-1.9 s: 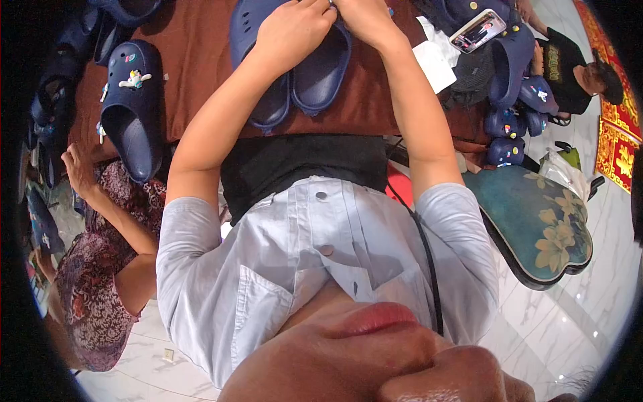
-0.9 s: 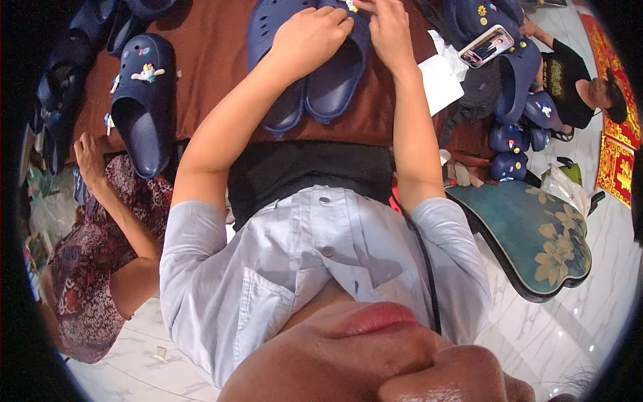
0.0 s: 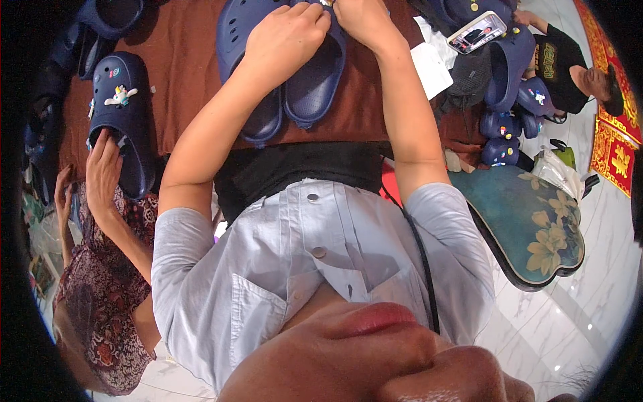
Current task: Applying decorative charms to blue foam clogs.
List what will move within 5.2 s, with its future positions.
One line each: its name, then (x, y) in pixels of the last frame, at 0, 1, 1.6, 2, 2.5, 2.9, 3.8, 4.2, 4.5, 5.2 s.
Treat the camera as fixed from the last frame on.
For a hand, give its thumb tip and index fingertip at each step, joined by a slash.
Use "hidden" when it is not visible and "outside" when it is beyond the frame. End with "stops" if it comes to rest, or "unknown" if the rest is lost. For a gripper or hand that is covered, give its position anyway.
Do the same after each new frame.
white and yellow cartoon charm: (327, 3) outside outside outside outside outside outside stops
left hand: (309, 32)/(325, 15) outside outside (323, 1)/outside (329, 3)/outside (323, 4)/outside outside outside outside outside
right hand: outside (304, 68)/(338, 26) (308, 66)/(333, 29) (312, 66)/(335, 29) (313, 64)/(339, 28) (366, 20)/(373, 4) (360, 9)/(372, 9) outside (364, 1)/outside (351, 13)/(356, 10)

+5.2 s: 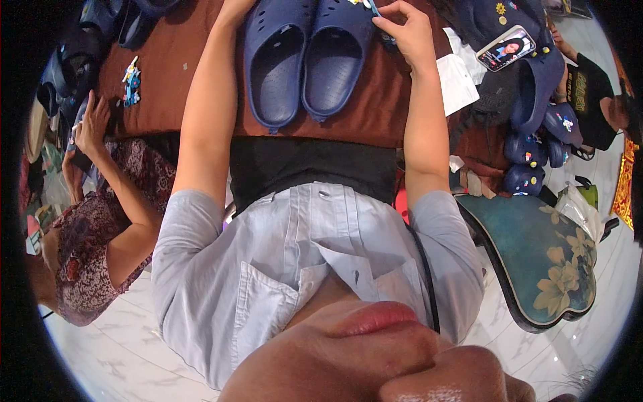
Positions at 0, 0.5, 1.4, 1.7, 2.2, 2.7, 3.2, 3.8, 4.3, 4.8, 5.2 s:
blue and white lettering charm: (373, 8) (366, 16) (367, 17) (375, 14) (371, 18) (365, 19) (364, 16) (371, 23) stops
white, blue and yellow cartoon charm: hidden hidden hidden hidden hidden hidden hidden (406, 32) (411, 33) (425, 26) (424, 24)
right hand: (379, 18)/(384, 15) (377, 30)/(382, 21) (384, 27)/(383, 21) (384, 24)/(383, 16) (381, 29)/(380, 20) (375, 45)/(370, 27) (378, 48)/(367, 27) (408, 39)/(409, 27) (412, 36)/(418, 32) (420, 30)/(427, 29) (420, 28)/(428, 25)

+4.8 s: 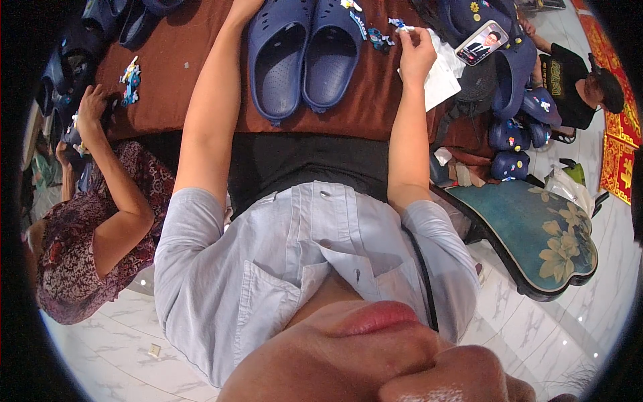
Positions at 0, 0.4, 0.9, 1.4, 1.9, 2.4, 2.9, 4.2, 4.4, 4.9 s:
white, blue and yellow cartoon charm: (406, 29) (405, 26) (364, 8) (343, 0) (333, 5) (326, 5) hidden hidden hidden hidden
right hand: (401, 33)/(408, 32) (401, 31)/(409, 28) (375, 10)/(375, 4) (345, 1)/outside (340, 6)/outside (338, 11)/(336, 2) outside outside outside outside

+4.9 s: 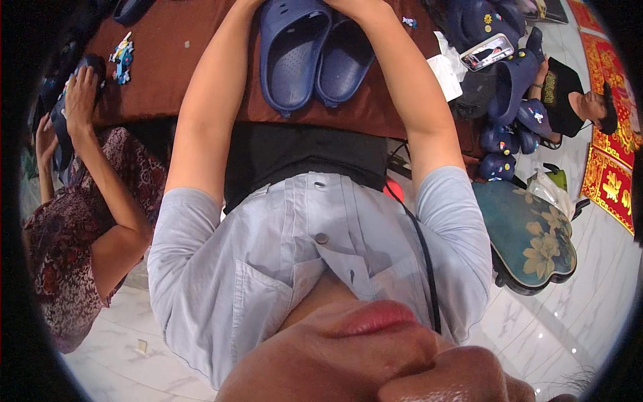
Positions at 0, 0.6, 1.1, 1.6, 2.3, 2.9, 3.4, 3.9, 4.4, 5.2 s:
right hand: outside outside outside outside outside outside (305, 44)/(312, 5) (300, 41)/(311, 2) (376, 12)/(380, 2) (395, 38)/(397, 33)

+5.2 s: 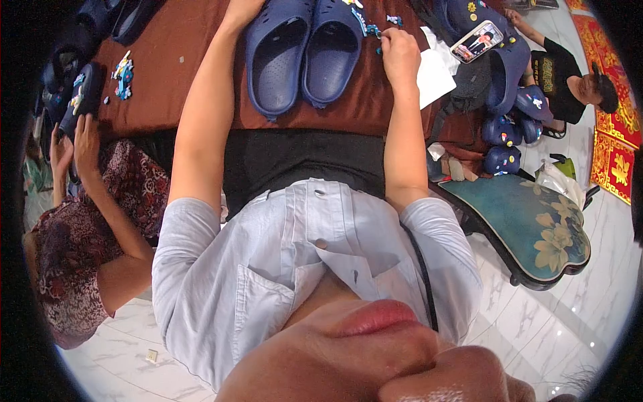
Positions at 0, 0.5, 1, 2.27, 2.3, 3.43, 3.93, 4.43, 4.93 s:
small red and blue charm: (380, 35) hidden hidden (257, 9) (256, 9) hidden (262, 7) stops
left hand: outside outside outside (250, 17)/(257, 8) (248, 18)/(257, 9) (272, 22)/(283, 6) (304, 33)/(313, 16) (304, 34)/(313, 17) unknown
right hand: (382, 38)/(384, 33) outside outside (295, 40)/(304, 25) (295, 40)/(304, 25) (317, 29)/(322, 18) (369, 50)/(373, 39) (387, 41)/(392, 41) (396, 42)/(399, 39)

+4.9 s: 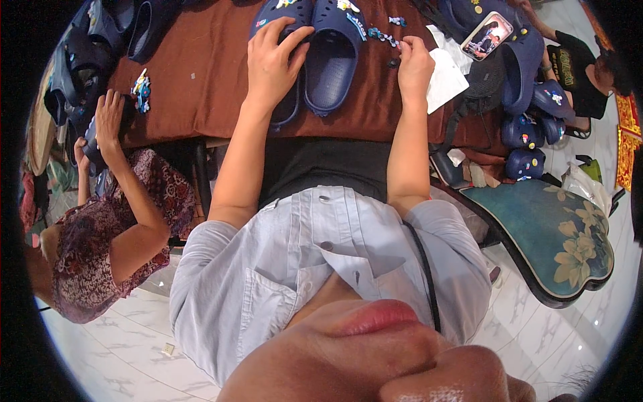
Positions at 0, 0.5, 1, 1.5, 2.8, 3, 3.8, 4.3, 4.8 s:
small dark blue charm: (398, 44) (400, 41) (389, 39) (380, 26) (319, 16) (320, 17) hidden hidden hidden
right hand: (402, 44)/(405, 41) (395, 46)/(402, 36) (384, 43)/(391, 33) (375, 27)/(380, 22) (331, 17)/(328, 14) (330, 21)/(327, 19) (312, 23)/(313, 18) (310, 25)/(312, 23) (323, 19)/(326, 18)

